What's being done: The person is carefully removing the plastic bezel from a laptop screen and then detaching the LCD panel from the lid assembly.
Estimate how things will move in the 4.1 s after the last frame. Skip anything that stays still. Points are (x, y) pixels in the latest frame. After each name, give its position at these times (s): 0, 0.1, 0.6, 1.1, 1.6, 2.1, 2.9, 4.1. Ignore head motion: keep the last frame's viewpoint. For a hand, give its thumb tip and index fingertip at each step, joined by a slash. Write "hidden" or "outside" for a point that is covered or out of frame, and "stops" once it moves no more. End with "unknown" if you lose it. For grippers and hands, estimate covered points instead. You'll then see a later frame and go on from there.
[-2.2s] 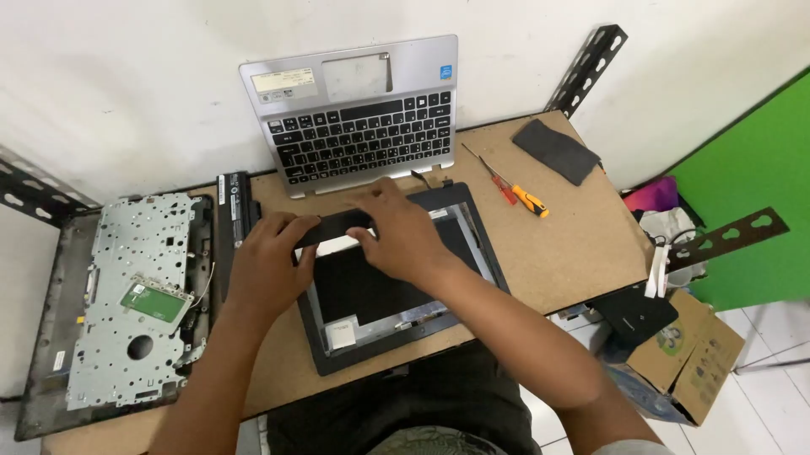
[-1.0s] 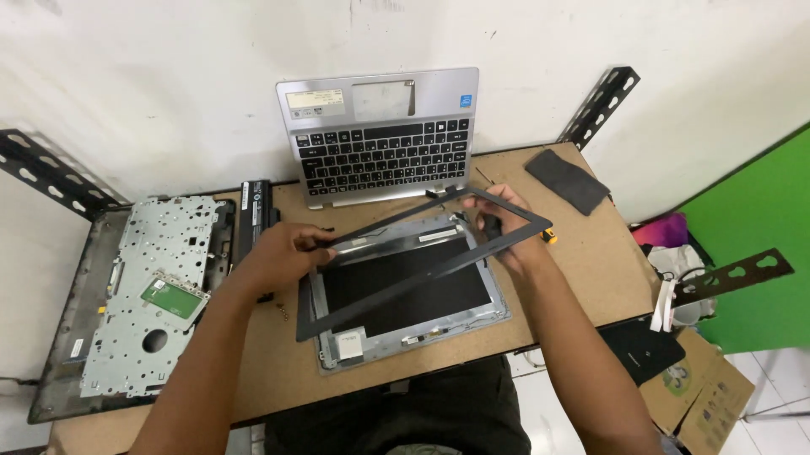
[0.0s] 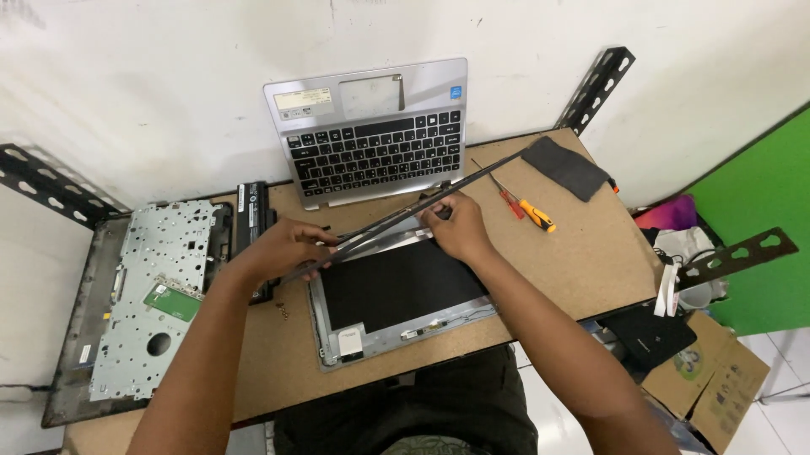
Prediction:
black plastic screen bezel: (402, 217) (403, 222) (414, 241) (422, 246) (440, 271) (447, 272) (443, 254) (443, 251)
small dark gray pad: (443, 214) (443, 215) (446, 214) (447, 213) (451, 244) (448, 246) (450, 243) (453, 241)
thin display cable with connector: (430, 196) (430, 198) (431, 196) hidden hidden hidden (435, 218) (430, 217)
left hand: (329, 252)/(335, 243) (330, 251)/(337, 241) (331, 248)/(337, 236) (331, 239)/(337, 228) (343, 260)/(344, 263) (394, 237)/(399, 210) (408, 237)/(401, 231) (408, 229)/(404, 226)

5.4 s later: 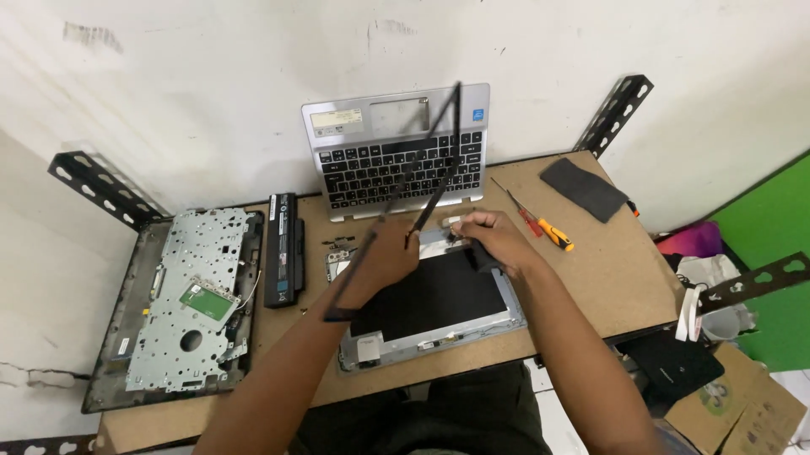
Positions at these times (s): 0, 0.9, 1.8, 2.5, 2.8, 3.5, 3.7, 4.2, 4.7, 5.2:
black plastic screen bezel: (402, 209) (269, 203) (289, 231) (355, 236) (370, 190) (372, 209) (371, 209) (371, 213) (385, 223) (405, 259)
small dark gray pad: (482, 257) (476, 261) (494, 246) (498, 262) (502, 253) (501, 259) (500, 259) (505, 249) (514, 232) (519, 226)
thin display cable with connector: (453, 227) (434, 238) (440, 242) (459, 262) stops
left hand: (413, 228)/(415, 246) (361, 218)/(377, 239) (382, 243)/(402, 251) (408, 291)/(424, 299) (262, 246)/(348, 248) (341, 282)/(346, 266) (340, 285)/(346, 266) (343, 293)/(343, 279) (346, 295)/(346, 290) (356, 327)/(355, 317)
right hand: (456, 227)/(454, 230) (450, 236)/(448, 228) (483, 212)/(478, 194) (473, 229)/(462, 222) (481, 217)/(473, 209) (476, 223)/(467, 215) (476, 222)/(467, 217) (494, 204)/(480, 208) (515, 190)/(504, 187) (515, 191)/(516, 186)

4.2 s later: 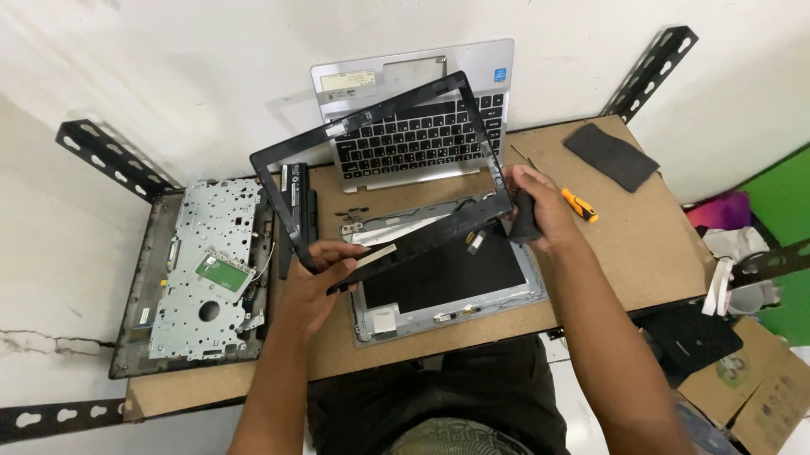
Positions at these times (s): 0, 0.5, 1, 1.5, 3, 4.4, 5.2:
black plastic screen bezel: (383, 179) (397, 190) (419, 228) (408, 240) (411, 251) (435, 260) (434, 265)
small dark gray pad: (524, 217) (534, 199) (539, 193) (526, 209) hidden (518, 215) (484, 223)
thin display cable with connector: (475, 235) (475, 235) (475, 235) (475, 235) (480, 155) (508, 166) (513, 173)
left hand: (355, 262)/(355, 248) (358, 264)/(358, 259) (369, 296)/(368, 286) (351, 302)/(349, 280) (355, 304)/(354, 293) (389, 310)/(348, 267) (421, 337)/(413, 301)
right hand: (513, 169)/(498, 174) (536, 154)/(524, 151) (536, 156)/(537, 150) (506, 192)/(493, 185) (491, 179)/(490, 177) (512, 176)/(521, 179) (479, 231)/(472, 216)

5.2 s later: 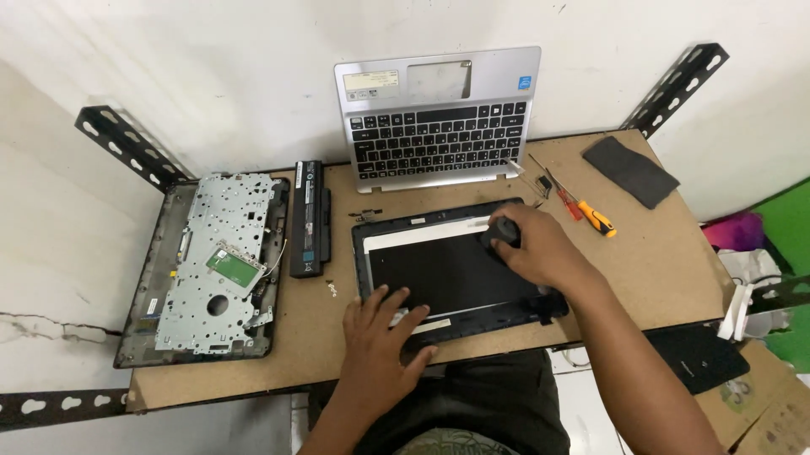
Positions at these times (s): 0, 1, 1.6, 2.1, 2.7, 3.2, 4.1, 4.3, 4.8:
small dark gray pad: (502, 235) (441, 211) (495, 190) (452, 243) (429, 231) (439, 240) (441, 247) stops
left hand: (433, 348)/(427, 310) (467, 342)/(468, 309) (462, 327)/(457, 287) (395, 251)/(397, 236) (411, 230)/(416, 217) (420, 237)/(421, 226) (432, 258)/(426, 247) stops
right hand: (496, 243)/(490, 227) (436, 226)/(432, 212) (485, 202)/(488, 169) (461, 240)/(429, 225) (421, 243)/(418, 219) (448, 246)/(433, 239) (446, 261)/(437, 233) (438, 258)/(435, 233) (429, 262)/(428, 224)

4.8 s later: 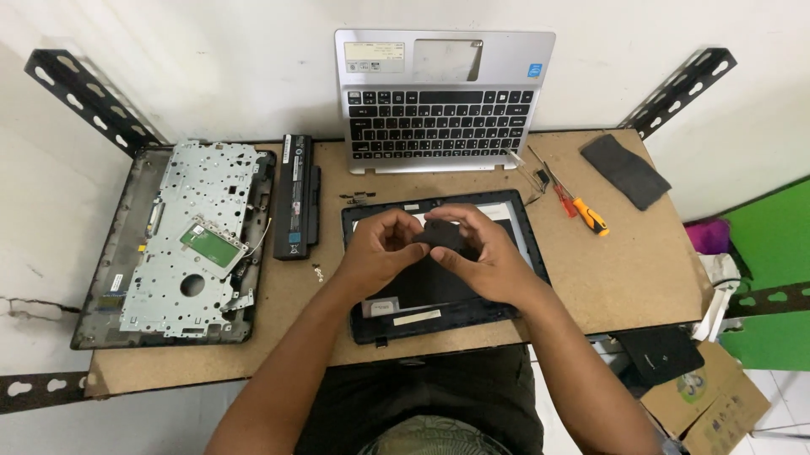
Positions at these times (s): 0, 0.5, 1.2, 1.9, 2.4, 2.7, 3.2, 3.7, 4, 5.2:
left hand: (428, 249)/(422, 233) (424, 248)/(420, 237) (430, 248)/(429, 223) (428, 251)/(431, 230) (430, 251)/(426, 234) (423, 243)/(415, 228) (416, 240)/(411, 223) (422, 237)/(418, 204) (425, 232)/(430, 222) (428, 244)/(420, 227)
right hand: (427, 253)/(428, 213) (438, 242)/(437, 207) (439, 240)/(432, 228) (448, 238)/(439, 228) (446, 238)/(433, 233) (436, 243)/(426, 226) (436, 242)/(441, 201) (447, 238)/(440, 216) (449, 236)/(439, 227) (440, 229)/(433, 206)

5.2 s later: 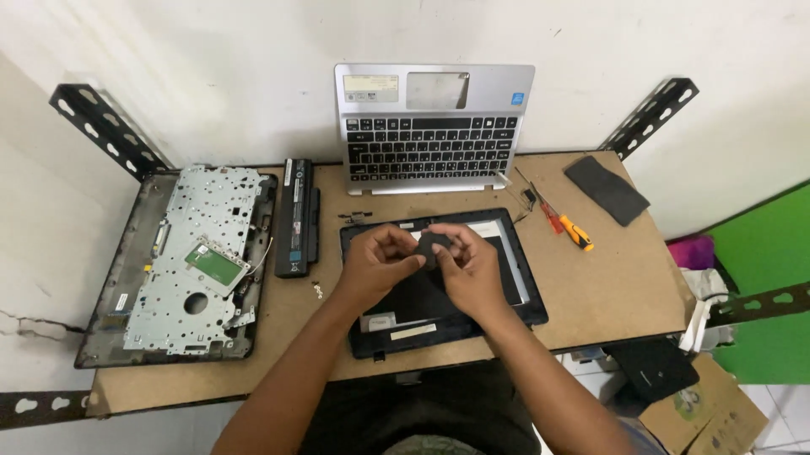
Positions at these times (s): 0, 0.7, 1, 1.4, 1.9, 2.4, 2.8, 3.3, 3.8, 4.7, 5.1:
small dark gray pad: (433, 246) (435, 258) (443, 273) (448, 278) (423, 239) (424, 248) (422, 254) (420, 253) (419, 253) (412, 265) (414, 261)
left hand: (424, 259)/(416, 243) (428, 264)/(420, 252) (437, 268)/(432, 278) (441, 284)/(436, 272) (419, 248)/(413, 235) (427, 259)/(421, 248) (429, 267)/(422, 251) (424, 264)/(414, 263) (422, 264)/(415, 261) (423, 264)/(403, 277) (423, 269)/(410, 274)
right hand: (435, 245)/(428, 223) (432, 270)/(427, 240) (436, 284)/(430, 257) (453, 282)/(438, 264) (423, 243)/(419, 243) (426, 244)/(413, 240) (425, 248)/(421, 249) (422, 249)/(421, 255) (421, 250)/(420, 259) (412, 268)/(426, 268) (415, 261)/(424, 267)

